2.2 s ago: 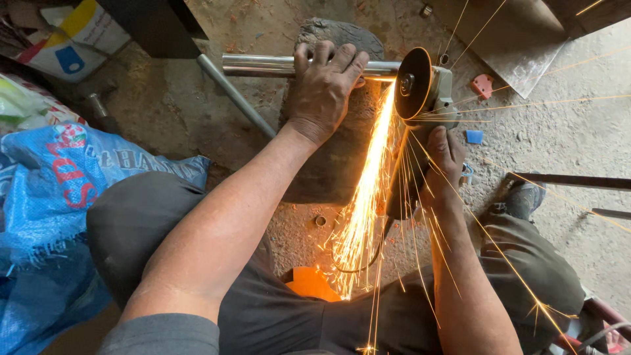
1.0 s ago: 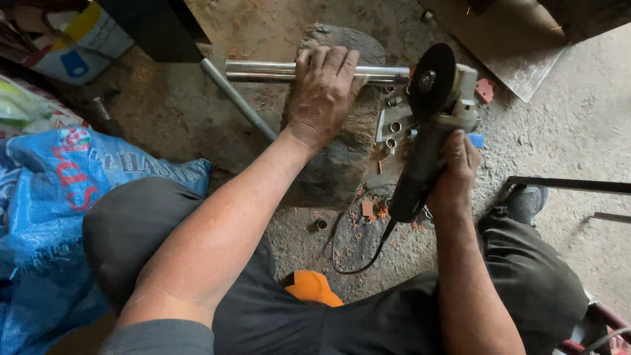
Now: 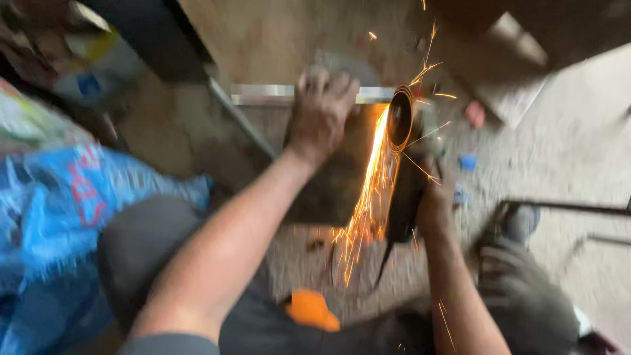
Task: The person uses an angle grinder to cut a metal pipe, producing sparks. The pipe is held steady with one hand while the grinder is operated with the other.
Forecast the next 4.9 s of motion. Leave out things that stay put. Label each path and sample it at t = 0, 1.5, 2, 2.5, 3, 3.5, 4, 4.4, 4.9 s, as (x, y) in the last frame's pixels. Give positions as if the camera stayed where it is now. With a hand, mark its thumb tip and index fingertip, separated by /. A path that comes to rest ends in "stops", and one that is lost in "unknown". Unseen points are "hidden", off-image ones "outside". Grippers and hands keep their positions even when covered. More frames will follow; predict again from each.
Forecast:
right hand: (429, 160)/(417, 160) (436, 149)/(416, 143) (435, 152)/(412, 154) (432, 153)/(416, 161) (429, 153)/(414, 153) (433, 153)/(418, 158) (433, 153)/(413, 155) (432, 154)/(416, 155) (432, 148)/(417, 149)

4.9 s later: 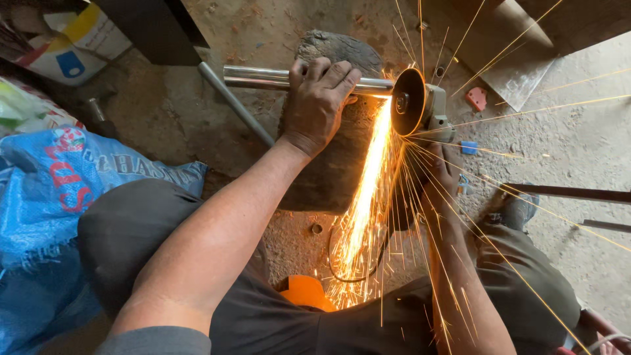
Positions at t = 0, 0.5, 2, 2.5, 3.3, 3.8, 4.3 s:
right hand: (436, 143)/(420, 144) (437, 141)/(420, 144) (449, 133)/(422, 134) (439, 136)/(423, 142) (448, 138)/(424, 137) (439, 138)/(424, 150) (437, 140)/(426, 150)

